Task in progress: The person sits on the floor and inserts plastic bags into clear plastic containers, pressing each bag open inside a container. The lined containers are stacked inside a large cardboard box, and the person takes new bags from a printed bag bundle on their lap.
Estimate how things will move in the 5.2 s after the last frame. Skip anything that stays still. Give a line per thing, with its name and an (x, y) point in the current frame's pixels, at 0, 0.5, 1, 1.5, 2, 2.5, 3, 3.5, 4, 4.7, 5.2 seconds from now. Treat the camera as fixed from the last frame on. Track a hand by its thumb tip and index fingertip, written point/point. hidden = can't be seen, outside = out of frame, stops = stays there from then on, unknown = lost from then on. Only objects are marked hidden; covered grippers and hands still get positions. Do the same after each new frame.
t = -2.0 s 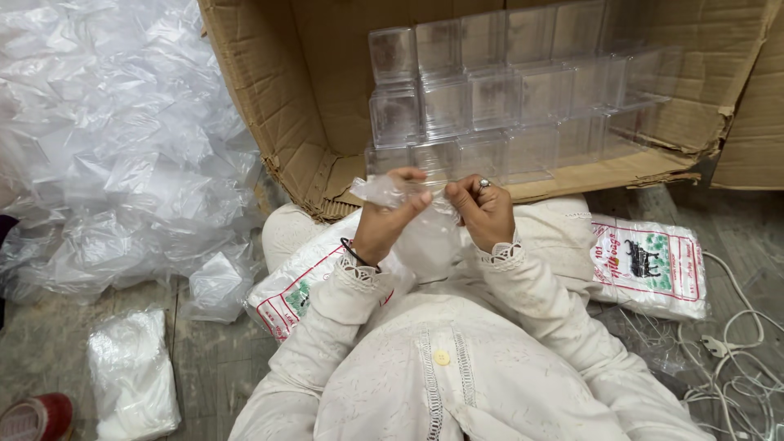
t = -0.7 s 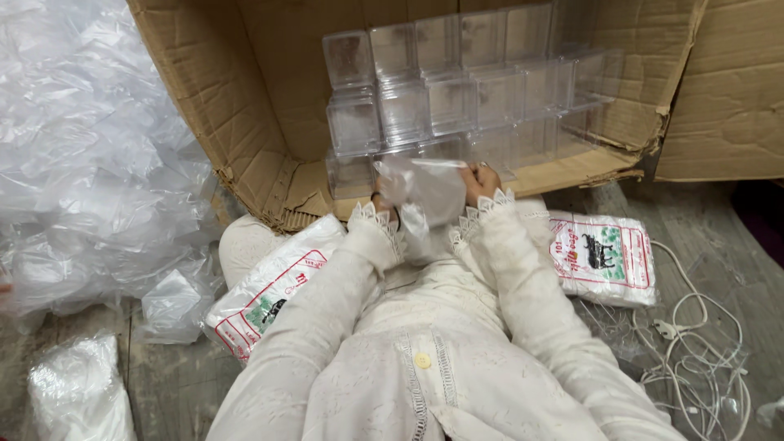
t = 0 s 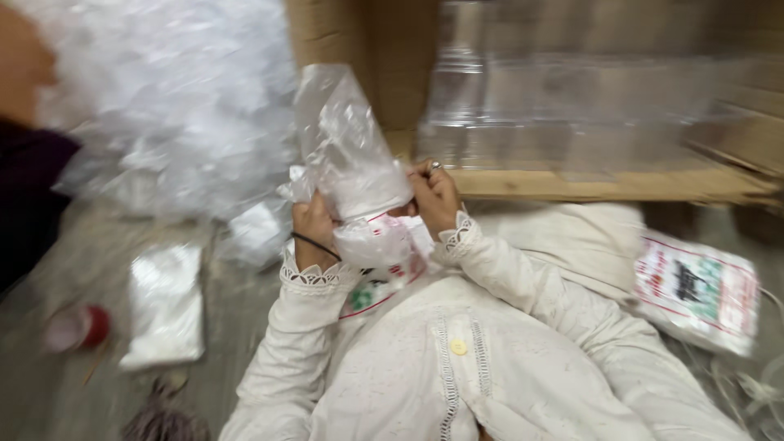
clear plastic bag: (353, 159) (352, 221) (358, 176) (396, 229) (388, 227) (257, 244) (237, 226) stops
clear plastic bag: hidden hidden hidden hidden hidden hidden (325, 205) (409, 192) (449, 197) (493, 236) (542, 200)
printed milk bag packet: (380, 269) (380, 269) (380, 269) (380, 269) (380, 269) (358, 263) (326, 255) stops
left hand: (323, 185)/(336, 200) (326, 229)/(321, 226) (351, 218)/(344, 218) (384, 207)/(399, 193) (404, 220)/(385, 171) (223, 215)/(237, 240) (298, 183)/(325, 155) (414, 155)/(416, 142) (458, 167)/(460, 159) (500, 186)/(502, 193) (549, 144)/(534, 177)
right hand: (411, 174)/(408, 178) (386, 210)/(399, 211) (367, 176)/(367, 169) (419, 198)/(420, 188) (397, 237)/(415, 190) (402, 229)/(418, 186) (361, 237)/(362, 193) (436, 170)/(436, 164) (480, 171)/(480, 178) (568, 213)/(566, 208) (613, 154)/(601, 176)

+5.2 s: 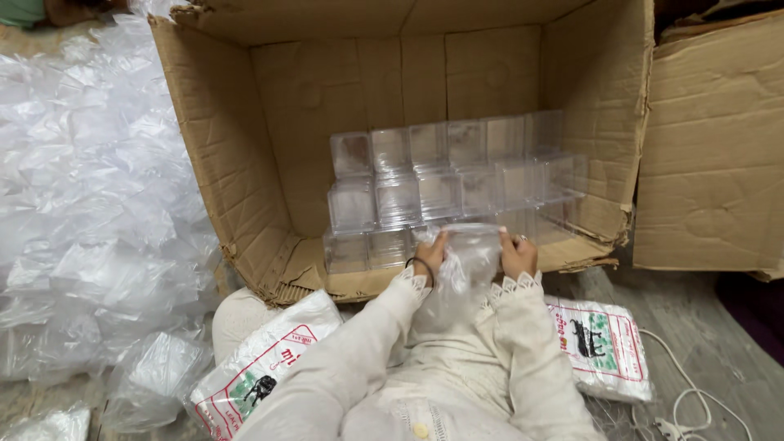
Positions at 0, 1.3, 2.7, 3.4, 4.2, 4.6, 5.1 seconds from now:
clear plastic bag: (459, 269) (159, 438) hidden hidden hidden hidden hidden
clear plastic bag: hidden hidden (338, 263) (346, 271) (312, 201) (336, 173) (336, 175)
left hand: (450, 223)/(447, 251) (146, 398)/(166, 401) (358, 259)/(342, 282) (361, 267)/(351, 278) (336, 165)/(311, 176) (359, 171)/(335, 180) (363, 179)/(339, 174)
right hand: (500, 220)/(498, 239) (368, 287)/(370, 293) (397, 280)/(403, 280) (397, 283)/(404, 283) (537, 139)/(564, 129) (521, 151)/(563, 116) (517, 150)/(552, 122)

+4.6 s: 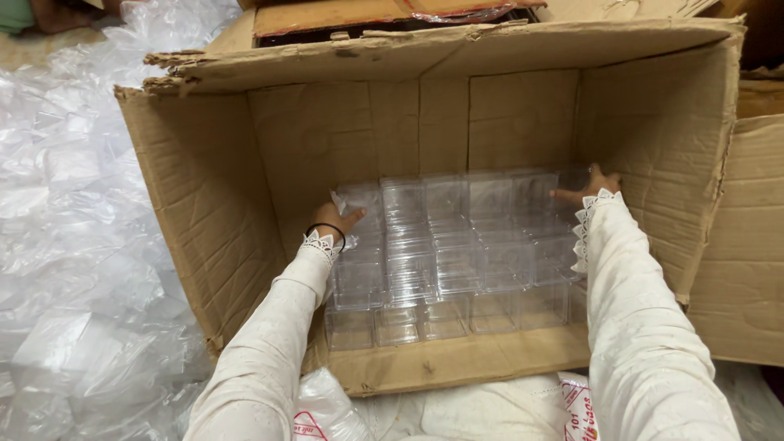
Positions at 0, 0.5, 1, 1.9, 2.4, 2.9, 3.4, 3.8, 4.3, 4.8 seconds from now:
clear plastic bag: (342, 211) (342, 211) (328, 200) (323, 323) (329, 321) (303, 222) (340, 205) (335, 207) (333, 210) (319, 189)
row of clear plastic containers: (463, 202) (465, 201) (464, 191) (476, 318) (474, 314) (457, 329) stops
row of clear plastic containers: hidden hidden hidden (458, 191) (458, 191) (458, 191) (458, 195) (456, 199) (450, 197) (460, 174)
left hand: (368, 210)/(340, 216) (372, 217)/(345, 208) (360, 201)/(329, 197) (357, 333)/(320, 341) (360, 336)/(324, 338) (322, 231)/(299, 241) (364, 208)/(334, 212) (362, 212)/(332, 212) (361, 216)/(331, 212) (353, 191)/(313, 176)
right hand: (545, 195)/(592, 159) (541, 194)/(579, 162) (553, 187)/(594, 156) (577, 319)/(603, 280) (566, 309)/(607, 267) (542, 199)/(578, 170) (536, 185)/(582, 149) (537, 188)/(565, 161) (530, 196)/(544, 166) (548, 175)/(592, 141)

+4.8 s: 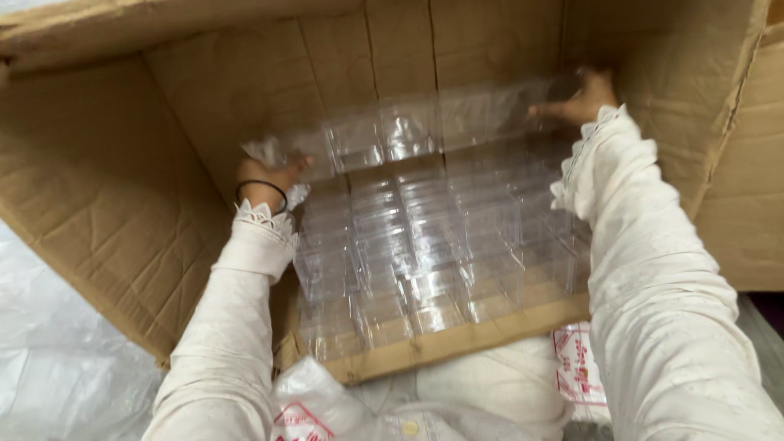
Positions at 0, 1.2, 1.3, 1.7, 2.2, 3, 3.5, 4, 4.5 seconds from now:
clear plastic bag: (272, 159) (280, 339) (268, 353) (272, 398) outside outside outside outside outside
row of clear plastic containers: (429, 125) (464, 296) (477, 296) stops
left hand: (311, 157)/(263, 145) (320, 334)/(276, 317) (301, 356)/(263, 332) (298, 394)/(269, 382) (269, 380)/(304, 350) (336, 368)/(337, 362) (351, 390)/(349, 373) (345, 382)/(345, 382) (274, 429)/(293, 435)
right hand: (529, 111)/(578, 63) (581, 256)/(648, 207) (568, 256)/(632, 226) (349, 335)/(333, 307) (349, 375)/(345, 314) (365, 366)/(357, 350) (370, 357)/(368, 347) (368, 378)/(366, 375) (393, 383)/(388, 383)

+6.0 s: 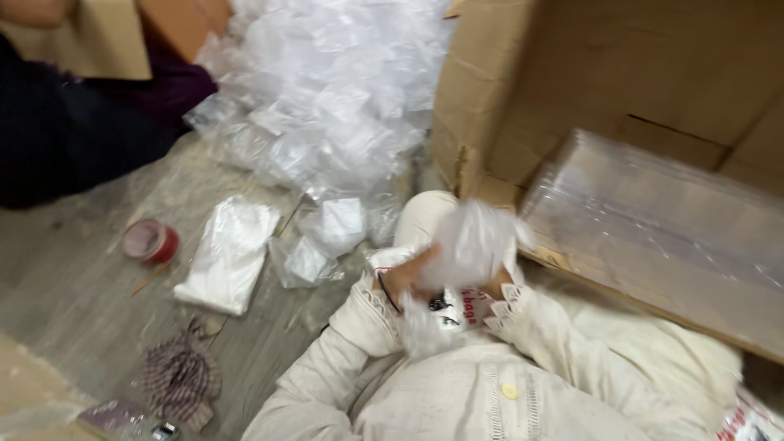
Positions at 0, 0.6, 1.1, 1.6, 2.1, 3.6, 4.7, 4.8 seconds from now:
clear plastic bag: (468, 251) (326, 108) (364, 141) stops
clear plastic bag: hidden hidden (482, 231) (525, 256) (521, 293) (468, 273) hidden hidden
clear plastic bag: hidden hidden hidden hidden hidden hidden (487, 194) (511, 220)
printed milk bag packet: (435, 300) (441, 288) (513, 299) stops
left hand: (421, 238)/(439, 259) (354, 93)/(292, 92) (486, 178)/(496, 197) (551, 224)/(538, 230) (508, 239)/(518, 250) (427, 274)/(441, 278) (478, 129)/(507, 137) (511, 155)/(533, 166)
right hand: (460, 256)/(455, 246) (488, 258)/(489, 257) (526, 234)/(517, 234) (575, 243)/(564, 247) (584, 275)/(568, 277) (455, 231)/(451, 242) (496, 231)/(495, 217) (521, 243)/(531, 214)

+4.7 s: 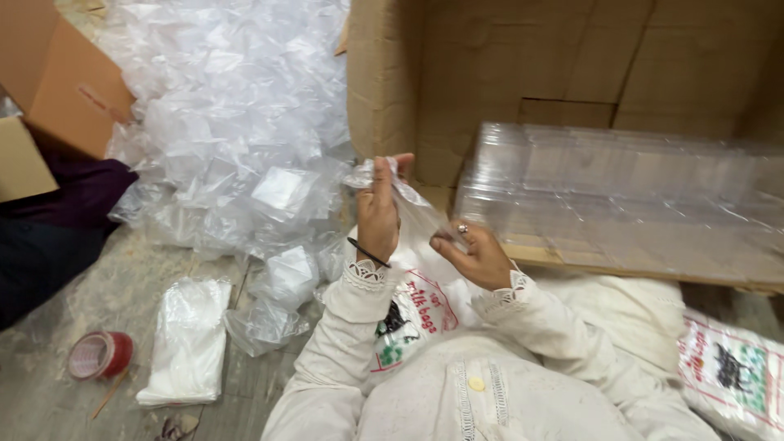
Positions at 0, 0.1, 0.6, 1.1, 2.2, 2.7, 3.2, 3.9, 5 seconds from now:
clear plastic bag: (410, 211) (437, 230) (482, 270) (493, 279) (499, 329) (561, 248) (402, 277) (441, 298) hidden
printed milk bag packet: (414, 312) (414, 312) (414, 312) (414, 312) (414, 312) (414, 312) (414, 312) (414, 312) (388, 307)
left hand: (378, 156)/(409, 155) (415, 172)/(442, 174) (486, 219)/(484, 205) (499, 240)/(496, 232) (476, 298)/(485, 299) (555, 204)/(549, 198) (380, 231)/(386, 237) (388, 320)/(423, 288) (344, 297)/(338, 291)
right hand: (432, 242)/(429, 228) (453, 249)/(456, 218) (505, 224)/(497, 218) (521, 239)/(513, 238) (550, 308)/(545, 302) (604, 218)/(609, 205) (451, 242)/(446, 243) (397, 238)/(398, 237) (473, 271)/(474, 266)

